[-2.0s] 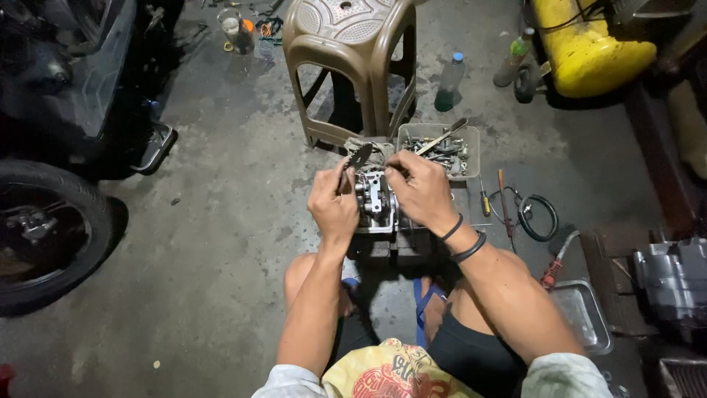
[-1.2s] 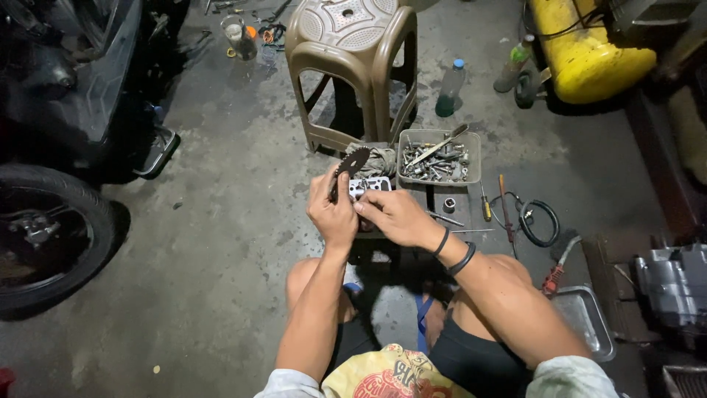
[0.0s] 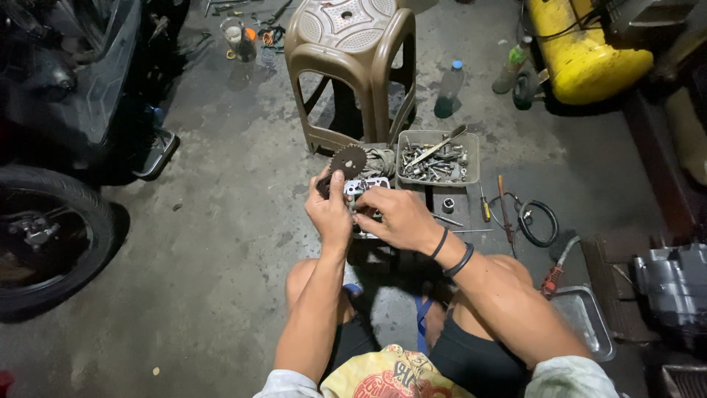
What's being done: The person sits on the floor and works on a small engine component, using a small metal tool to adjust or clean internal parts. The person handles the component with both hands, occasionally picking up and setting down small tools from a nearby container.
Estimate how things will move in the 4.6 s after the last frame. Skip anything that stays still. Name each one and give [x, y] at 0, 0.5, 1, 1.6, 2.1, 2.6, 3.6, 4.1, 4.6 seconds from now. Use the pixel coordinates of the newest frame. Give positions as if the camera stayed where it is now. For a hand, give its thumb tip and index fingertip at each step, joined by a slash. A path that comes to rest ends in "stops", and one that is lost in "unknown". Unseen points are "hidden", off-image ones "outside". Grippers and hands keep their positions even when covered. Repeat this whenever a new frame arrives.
round toothed metal sprocket: [348, 163] [335, 162] [329, 167] [330, 170] [335, 170] stops
small dark metal plate: [324, 186] [311, 185] [302, 190] [301, 192] [307, 191] stops
left hand: [336, 174]/[332, 167] [324, 173]/[320, 171] [319, 179]/[318, 180] [320, 181]/[315, 177] [323, 180]/[321, 178] stops
right hand: [357, 216]/[360, 210] [388, 185]/[385, 177] [410, 203]/[408, 195] [392, 215]/[395, 211] [391, 211]/[393, 212] [391, 211]/[394, 211] [391, 209]/[393, 209] [393, 207]/[394, 211] [392, 209]/[394, 215]

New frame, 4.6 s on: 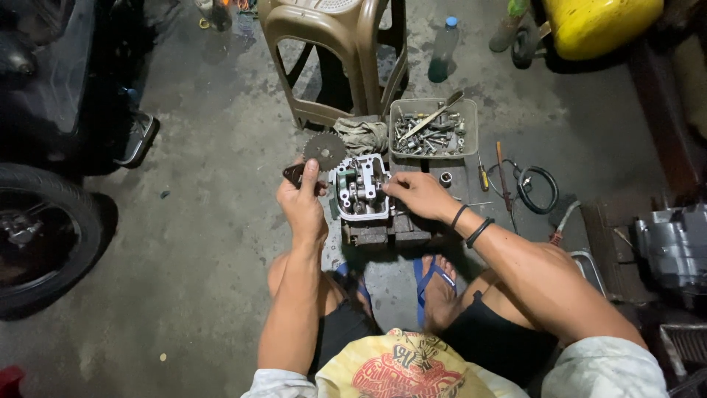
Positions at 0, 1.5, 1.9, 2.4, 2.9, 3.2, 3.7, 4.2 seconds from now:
right hand: [385, 189]/[388, 194] [384, 195]/[385, 188] [384, 195]/[384, 189] [384, 193]/[384, 185] [384, 188]/[384, 180] [383, 193]/[384, 185] [382, 189]/[383, 184] [380, 183]/[386, 189]

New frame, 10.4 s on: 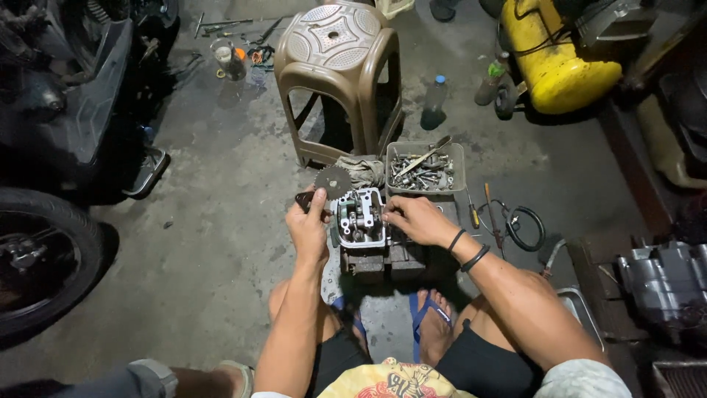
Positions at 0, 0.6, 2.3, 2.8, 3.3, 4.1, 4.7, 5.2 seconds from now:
round toothed metal sprocket: [333, 184] [363, 192] [392, 206] [390, 217] [399, 216] [428, 184] [413, 188] [400, 191]
small dark metal plate: [305, 200] [332, 198] hidden hidden hidden hidden [391, 181] [388, 180]
left hand: [322, 190]/[319, 187] [350, 195]/[350, 202] unknown
right hand: [388, 219]/[387, 215] [397, 186]/[397, 179] [387, 179]/[388, 176] [377, 188]/[382, 184] [387, 191]/[392, 184] [431, 147]/[429, 143] [403, 150]/[403, 142] [400, 155]/[400, 148]

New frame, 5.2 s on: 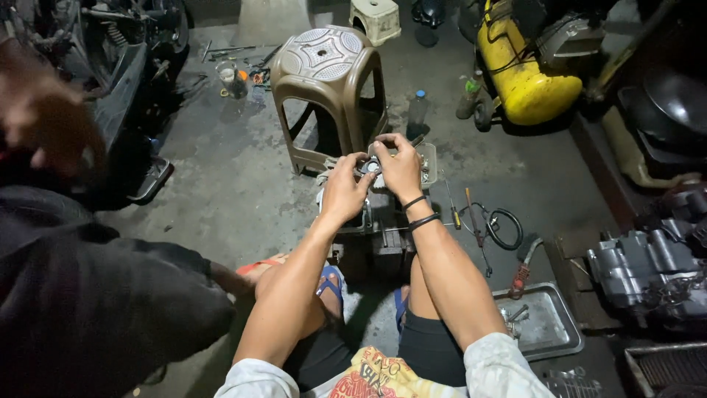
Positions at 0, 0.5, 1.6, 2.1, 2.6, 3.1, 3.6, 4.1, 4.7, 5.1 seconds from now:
round toothed metal sprocket: [378, 177] [382, 171] [375, 182] [374, 186] [375, 188] [375, 191] [375, 191] [375, 192] [378, 188] [385, 175]
small dark metal plate: [366, 165] [348, 158] [353, 159] [353, 162] [352, 165] [355, 167] [354, 169] [354, 169] [351, 169] [346, 162]
left hand: [372, 176]/[368, 157] [357, 162]/[348, 147] [358, 163]/[356, 150] [361, 169]/[358, 153] [361, 168]/[361, 153] [357, 173]/[361, 156] [358, 173]/[362, 158] [358, 173]/[360, 158] [354, 173]/[357, 157] [352, 165]/[349, 152]
right hand: [376, 144]/[377, 139] [385, 139]/[389, 133] [367, 157]/[369, 146] [362, 161]/[364, 150] [361, 159]/[368, 152] [363, 163]/[367, 157] [365, 164]/[365, 158] [365, 163]/[366, 158] [370, 156]/[373, 152] [386, 144]/[390, 143]

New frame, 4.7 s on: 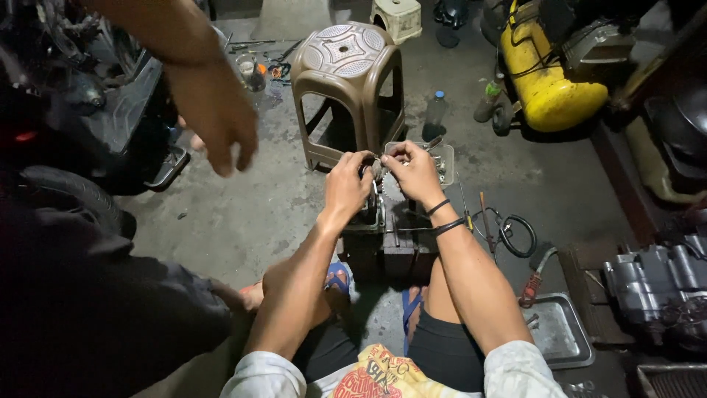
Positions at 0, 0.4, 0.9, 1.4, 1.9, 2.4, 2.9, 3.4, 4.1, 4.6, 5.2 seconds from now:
round toothed metal sprocket: [392, 187] [400, 174] [400, 173] [388, 170] [379, 163] [368, 160] [372, 161] stops
left hand: [370, 171]/[373, 155] [369, 162]/[366, 149] [382, 167]/[377, 159] [391, 174]/[383, 162] [381, 166]/[374, 158] [373, 163]/[365, 152] [376, 168]/[369, 156] stops
right hand: [386, 155]/[390, 150] [403, 144]/[407, 143] [404, 141]/[408, 141] [396, 142]/[400, 139] [397, 144]/[403, 137] [384, 158]/[382, 151] [382, 164]/[381, 156] [384, 162]/[386, 163] stops

